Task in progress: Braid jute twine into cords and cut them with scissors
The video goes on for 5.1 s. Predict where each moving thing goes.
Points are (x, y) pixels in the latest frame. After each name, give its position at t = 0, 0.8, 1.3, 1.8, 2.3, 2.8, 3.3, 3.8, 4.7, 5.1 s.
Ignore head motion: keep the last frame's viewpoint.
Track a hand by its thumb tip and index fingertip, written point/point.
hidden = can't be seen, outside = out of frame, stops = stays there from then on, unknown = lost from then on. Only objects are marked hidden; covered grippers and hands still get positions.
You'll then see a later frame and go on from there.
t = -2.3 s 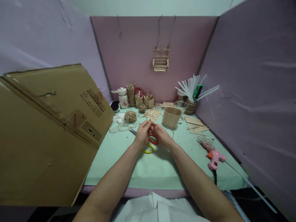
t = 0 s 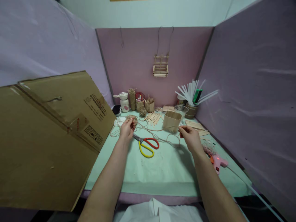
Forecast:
length of jute twine: (156, 130) (155, 136) (154, 123) (158, 128) (159, 131) (155, 128) stops
left hand: (133, 117)/(134, 118) (148, 128)/(146, 130) (126, 102)/(124, 105) (157, 127)/(158, 129) (155, 133)/(156, 135) (149, 132)/(154, 127) (160, 131)/(158, 126) (155, 129)/(155, 127) (154, 131)/(157, 131) (153, 128)/(153, 129)
right hand: (179, 126)/(178, 128) (164, 133)/(164, 134) (179, 129)/(176, 129) (157, 130)/(157, 128) (164, 123)/(160, 125) (157, 129)/(155, 134) (159, 127)/(156, 130) (162, 125)/(160, 123) (154, 131)/(154, 129) (159, 127)/(159, 130)

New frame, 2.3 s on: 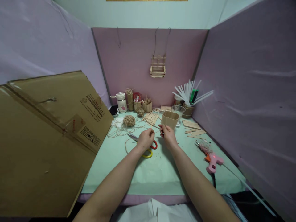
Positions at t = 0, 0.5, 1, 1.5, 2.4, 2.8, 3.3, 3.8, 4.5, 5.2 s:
left hand: (153, 134)/(155, 135) (148, 133)/(153, 127) (158, 131)/(157, 126) (153, 130)/(153, 127) (152, 132)/(156, 131) (151, 129)/(152, 130) (155, 130)/(155, 130) (156, 130)/(155, 133) (156, 134)/(155, 135) (153, 130)/(153, 132)
right hand: (162, 124)/(159, 125) (155, 130)/(153, 134) (158, 127)/(155, 131) (160, 126)/(158, 124) (153, 132)/(152, 129) (158, 127)/(158, 130) (155, 130)/(155, 131) (154, 131)/(155, 132) (156, 132)/(154, 133) (157, 130)/(157, 131)

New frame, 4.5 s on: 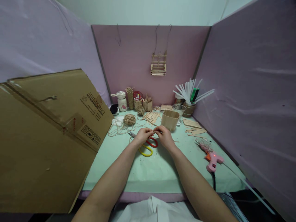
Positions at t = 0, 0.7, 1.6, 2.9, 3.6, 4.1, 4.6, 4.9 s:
length of jute twine: (154, 131) (154, 129) (155, 129) (155, 130) (155, 129) (155, 129) (162, 133) (159, 131)
right hand: (156, 131)/(154, 132) (157, 129)/(157, 129) (157, 128)/(157, 128) (156, 130)/(155, 132) (155, 128)/(154, 131) (156, 128)/(156, 130) (165, 123)/(166, 125) (158, 126)/(158, 128)

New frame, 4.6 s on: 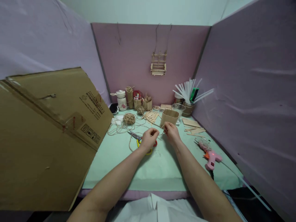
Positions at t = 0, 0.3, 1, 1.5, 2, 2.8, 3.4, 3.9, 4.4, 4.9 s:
length of jute twine: (161, 132) (159, 130) (156, 129) (149, 128) (149, 124) (155, 128) stops
left hand: (159, 132)/(159, 134) (158, 130)/(156, 135) (157, 128)/(156, 131) (146, 119)/(145, 121) (123, 114)/(123, 114) (156, 131)/(154, 130) (157, 131)/(156, 134) (154, 130)/(156, 130) (155, 130)/(156, 132) (155, 131)/(155, 133)
right hand: (165, 122)/(166, 124) (158, 125)/(158, 127) (156, 126)/(157, 128) (149, 135)/(150, 136) (170, 122)/(169, 117) (156, 128)/(154, 129) (155, 129)/(155, 131) stops

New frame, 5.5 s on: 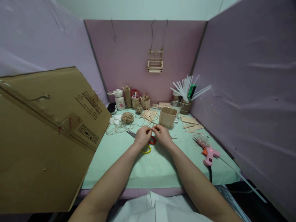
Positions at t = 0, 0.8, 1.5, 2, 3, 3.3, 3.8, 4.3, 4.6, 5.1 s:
length of jute twine: (152, 128) (152, 128) (154, 128) (153, 128) (153, 128) (158, 130) (159, 129) (156, 129) stops
left hand: (151, 130)/(153, 132) (150, 130)/(152, 131) (153, 128)/(153, 129) (152, 129)/(153, 128) (153, 128)/(153, 131) (157, 133)/(155, 137) (158, 131)/(158, 133) (158, 130)/(156, 133) (154, 127)/(153, 129) (156, 128)/(154, 130)
right hand: (152, 128)/(152, 130) (153, 128)/(152, 131) (154, 126)/(155, 128) (154, 127)/(152, 129) (154, 126)/(154, 128) (158, 124)/(158, 126) (161, 121)/(161, 123) (157, 123)/(157, 125) (154, 125)/(152, 125) (156, 128)/(155, 129)

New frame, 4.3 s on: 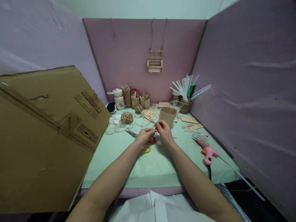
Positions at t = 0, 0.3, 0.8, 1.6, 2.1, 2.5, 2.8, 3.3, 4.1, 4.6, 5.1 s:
left hand: (157, 129)/(155, 132) (154, 126)/(153, 128) (155, 127)/(154, 129) (152, 127)/(153, 127) (151, 127)/(153, 128) (151, 127)/(152, 128) (151, 128)/(153, 129) (153, 127)/(154, 128) (155, 128)/(157, 129) (151, 127)/(153, 128) (153, 127)/(155, 128)

